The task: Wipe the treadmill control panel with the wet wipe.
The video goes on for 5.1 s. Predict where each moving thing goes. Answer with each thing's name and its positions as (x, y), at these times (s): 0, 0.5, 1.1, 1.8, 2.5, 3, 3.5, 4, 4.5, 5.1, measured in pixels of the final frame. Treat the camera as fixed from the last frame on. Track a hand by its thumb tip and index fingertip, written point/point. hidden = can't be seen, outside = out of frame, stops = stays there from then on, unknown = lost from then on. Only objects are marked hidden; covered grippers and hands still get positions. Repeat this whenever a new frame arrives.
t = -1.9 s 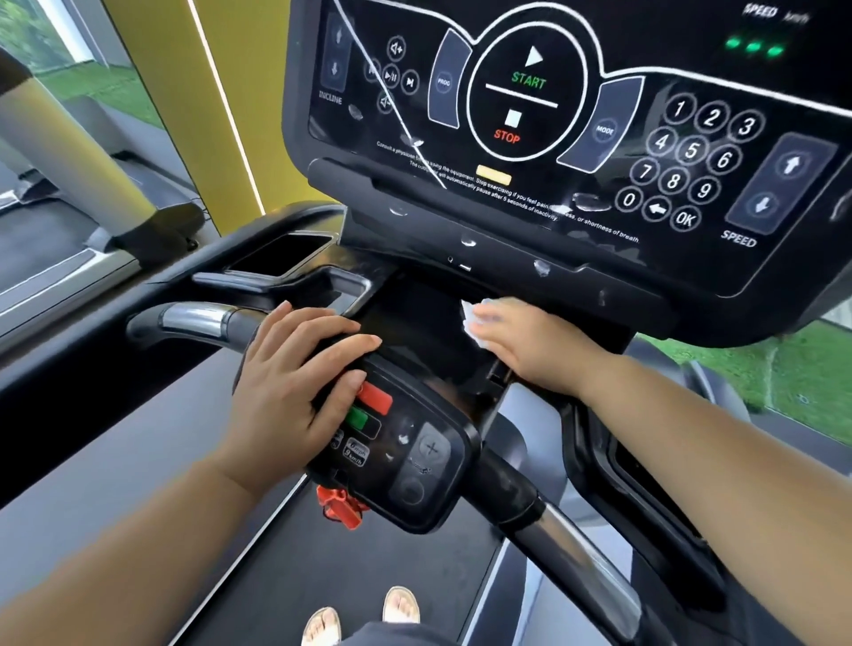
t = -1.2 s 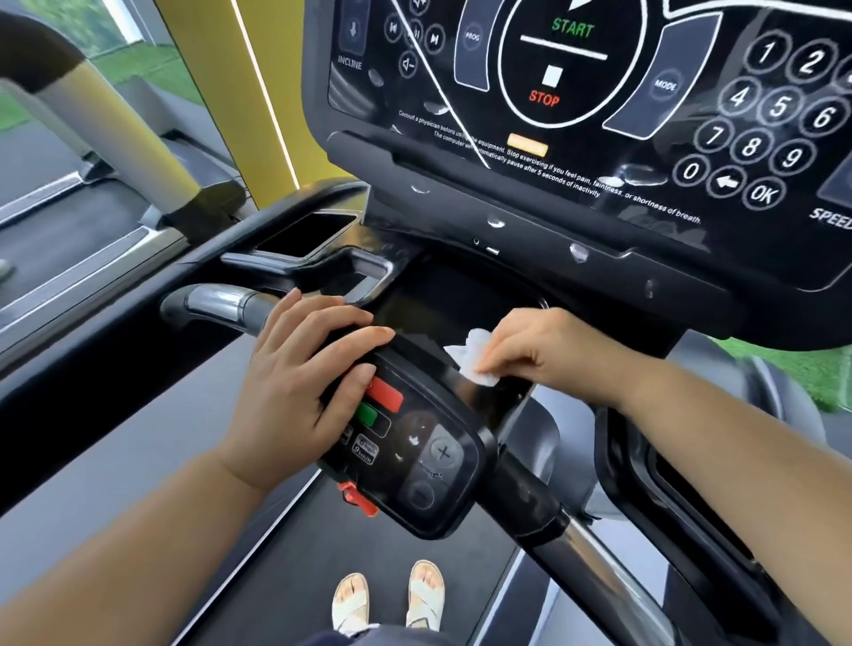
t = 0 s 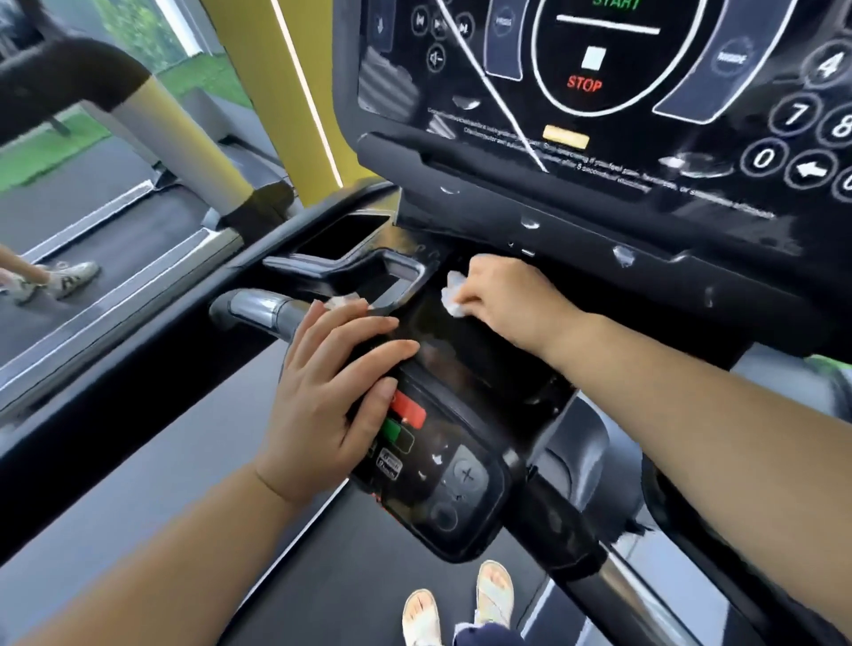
white wet wipe: (454, 294) (404, 303) (432, 334) (425, 334) (501, 384) (441, 349) (424, 339) (420, 342) (363, 310) (373, 319)
left hand: (391, 360)/(412, 336) (385, 359)/(404, 334) (387, 360)/(406, 334) (385, 361)/(404, 335) (383, 361)/(401, 334) (384, 366)/(397, 330) (364, 364)/(357, 326) (338, 356)/(357, 323) (317, 353)/(329, 327) (320, 359)/(330, 327)
right hand: (462, 297)/(462, 307) (405, 310)/(396, 307) (431, 348)/(411, 326) (434, 348)/(426, 355) (505, 398)/(498, 406) (432, 342)/(421, 333) (421, 356)/(410, 343) (420, 360)/(406, 346) (376, 317)/(352, 310) (384, 328)/(360, 327)

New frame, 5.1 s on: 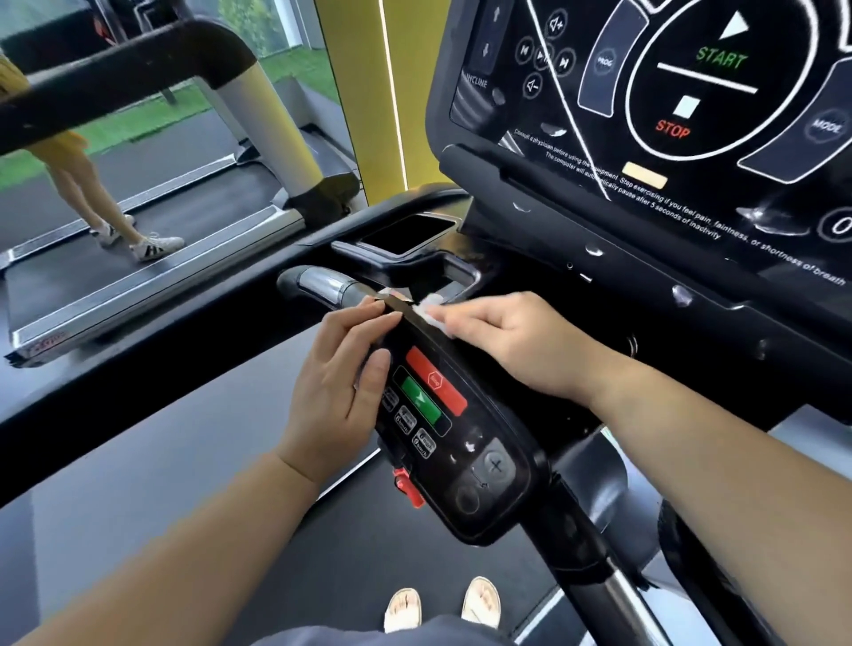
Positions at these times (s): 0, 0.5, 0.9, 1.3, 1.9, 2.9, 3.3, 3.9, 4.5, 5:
white wet wipe: (433, 312) (447, 329) (489, 371) (534, 428) (516, 416) (523, 442) (542, 449) (488, 468) (491, 441) (450, 415)
left hand: (382, 337)/(392, 312) (398, 347)/(399, 314) (423, 361)/(428, 322) (422, 349)/(428, 323) (402, 353)/(434, 321) (403, 354)/(435, 320) (399, 356)/(435, 319) (371, 357)/(425, 330) (361, 333)/(417, 322) (360, 339)/(413, 324)
right hand: (441, 321)/(419, 317) (471, 347)/(441, 323) (517, 387)/(473, 360) (567, 448)/(509, 411) (528, 426)/(501, 397) (478, 489)/(533, 430) (450, 496)/(524, 442) (395, 485)/(486, 463) (396, 434)/(495, 424) (369, 439)/(446, 406)

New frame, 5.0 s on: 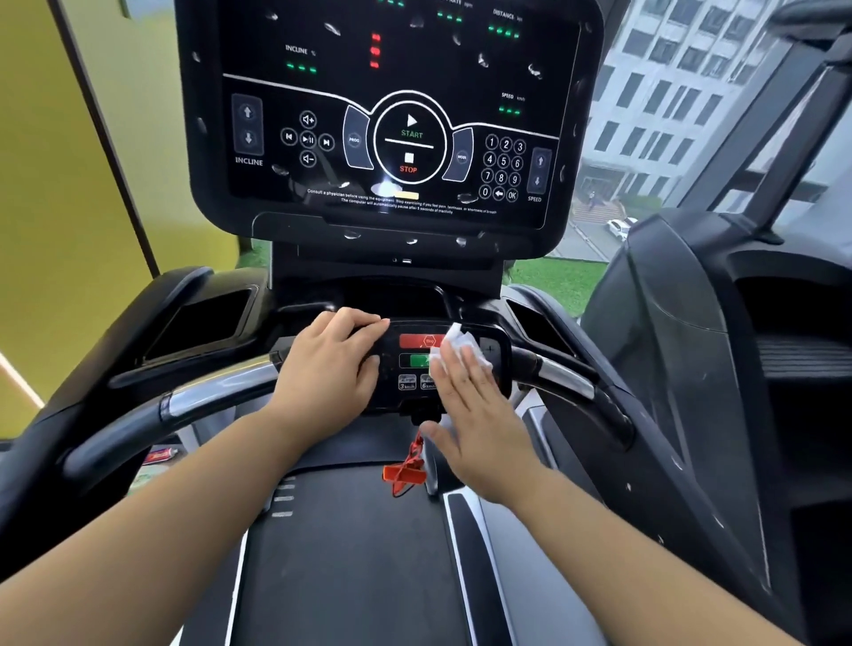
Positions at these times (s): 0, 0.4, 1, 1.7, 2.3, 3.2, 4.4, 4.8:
white wet wipe: (457, 346) (447, 345) (457, 325) (399, 341) (395, 323) (430, 326) (395, 364) (382, 382)
left hand: (373, 353)/(374, 332) (368, 358)/(374, 332) (356, 351)/(360, 319) (324, 365)/(318, 336) stops
right hand: (424, 411)/(438, 355) (406, 408)/(424, 351) (429, 381)/(442, 331) (378, 418)/(379, 356) (363, 398)/(373, 337) (372, 386)/(405, 326) (383, 428)/(376, 378) (381, 399)/(385, 396)

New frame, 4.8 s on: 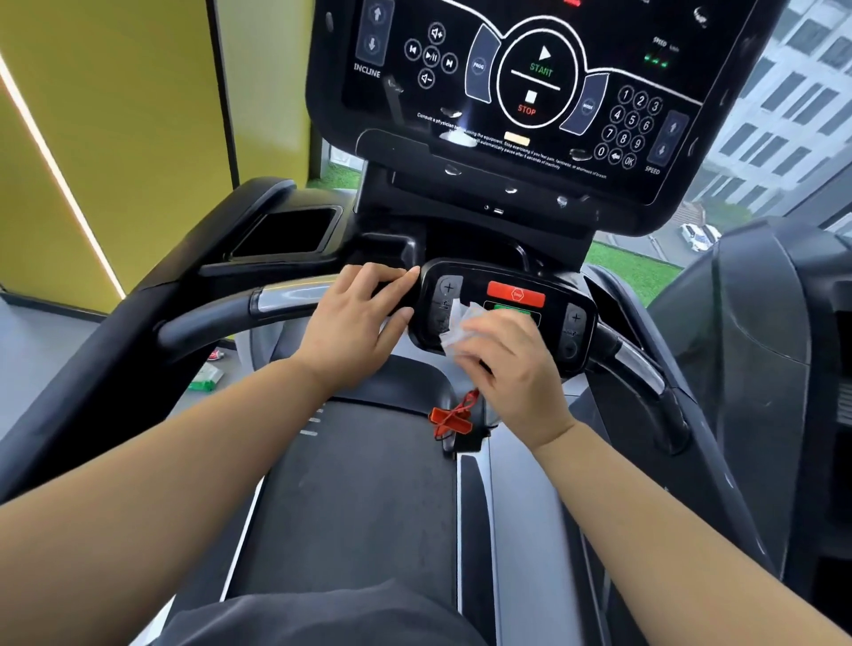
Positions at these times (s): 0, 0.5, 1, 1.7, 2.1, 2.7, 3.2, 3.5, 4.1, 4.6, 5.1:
white wet wipe: (462, 325) (460, 338) (432, 335) (409, 313) (409, 319) (410, 311) (407, 293) (424, 260) (406, 282) (430, 256) (489, 261)
left hand: (406, 299)/(405, 266) (406, 300)/(404, 268) (397, 297)/(404, 270) (376, 320)/(378, 295) (371, 318)/(380, 292) (373, 321)/(379, 300) (371, 318)/(379, 297) (372, 318)/(379, 298) (375, 311)/(380, 297) (391, 310)/(384, 297) (463, 300)/(450, 270)
right hand: (459, 340)/(461, 339) (456, 352)/(468, 354) (428, 343)/(448, 355) (400, 322)/(415, 325) (415, 332)/(403, 317) (429, 340)/(402, 336) (435, 289)/(408, 286) (435, 267)/(427, 250) (419, 286)/(407, 283) (448, 271)/(429, 252) (487, 272)/(480, 261)

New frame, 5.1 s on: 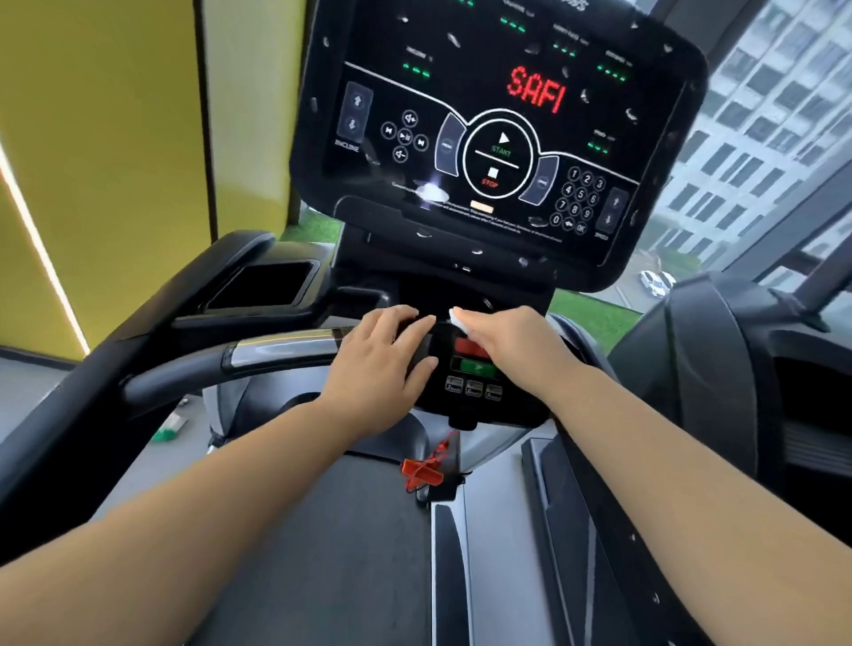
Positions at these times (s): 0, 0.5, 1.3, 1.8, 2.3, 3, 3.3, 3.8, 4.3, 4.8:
white wet wipe: (457, 318) (523, 343) (550, 402) (509, 428) (601, 389) (574, 389) (556, 374) (561, 380) (554, 367) (569, 380)
left hand: (431, 357)/(420, 326) (483, 362)/(473, 334) (506, 389)/(500, 338) (485, 403)/(490, 352) (546, 386)/(539, 352) (549, 371)/(546, 352) stops
right hand: (454, 330)/(448, 318) (523, 343)/(512, 325) (545, 410)/(551, 395) (507, 416)/(502, 427) (620, 380)/(607, 365) (581, 389)/(572, 383) (564, 374)/(549, 373) (568, 382)/(557, 383) (558, 366)/(546, 363) (580, 377)/(570, 376)

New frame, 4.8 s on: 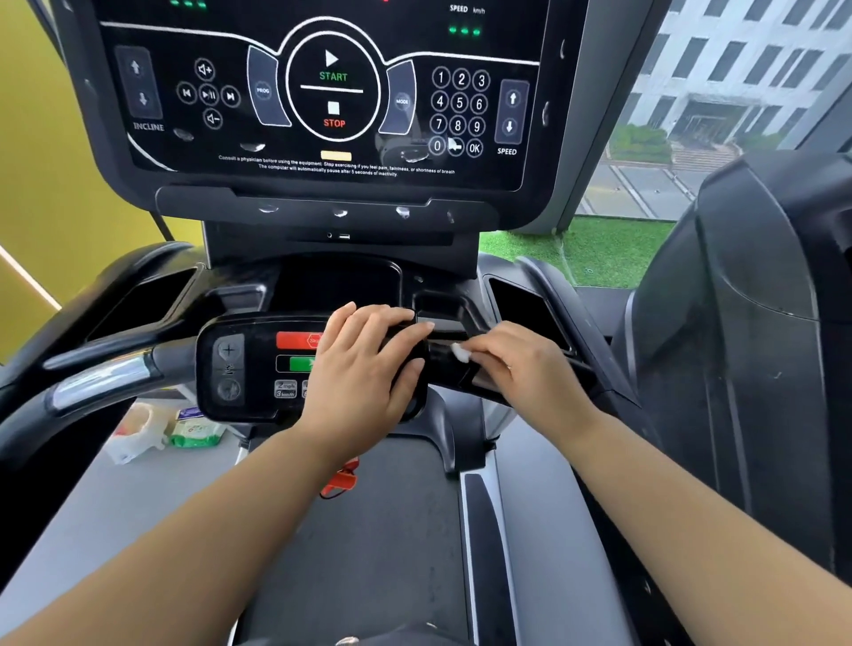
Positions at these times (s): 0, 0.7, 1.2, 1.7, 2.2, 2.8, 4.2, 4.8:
white wet wipe: (461, 352) (463, 376) (499, 363) (475, 354) (498, 379) (572, 403) (590, 419) (612, 438)
left hand: (416, 350)/(417, 322) (419, 352)/(418, 325) (467, 382)/(466, 355) (460, 382)/(459, 357) (468, 389)/(465, 360) (530, 421)/(528, 391) stops
right hand: (470, 346)/(465, 344) (470, 377)/(463, 371) (512, 362)/(502, 359) (482, 353)/(475, 352) (512, 387)/(504, 379) (584, 419)/(577, 406) (599, 439)/(596, 420) (620, 453)/(617, 437)

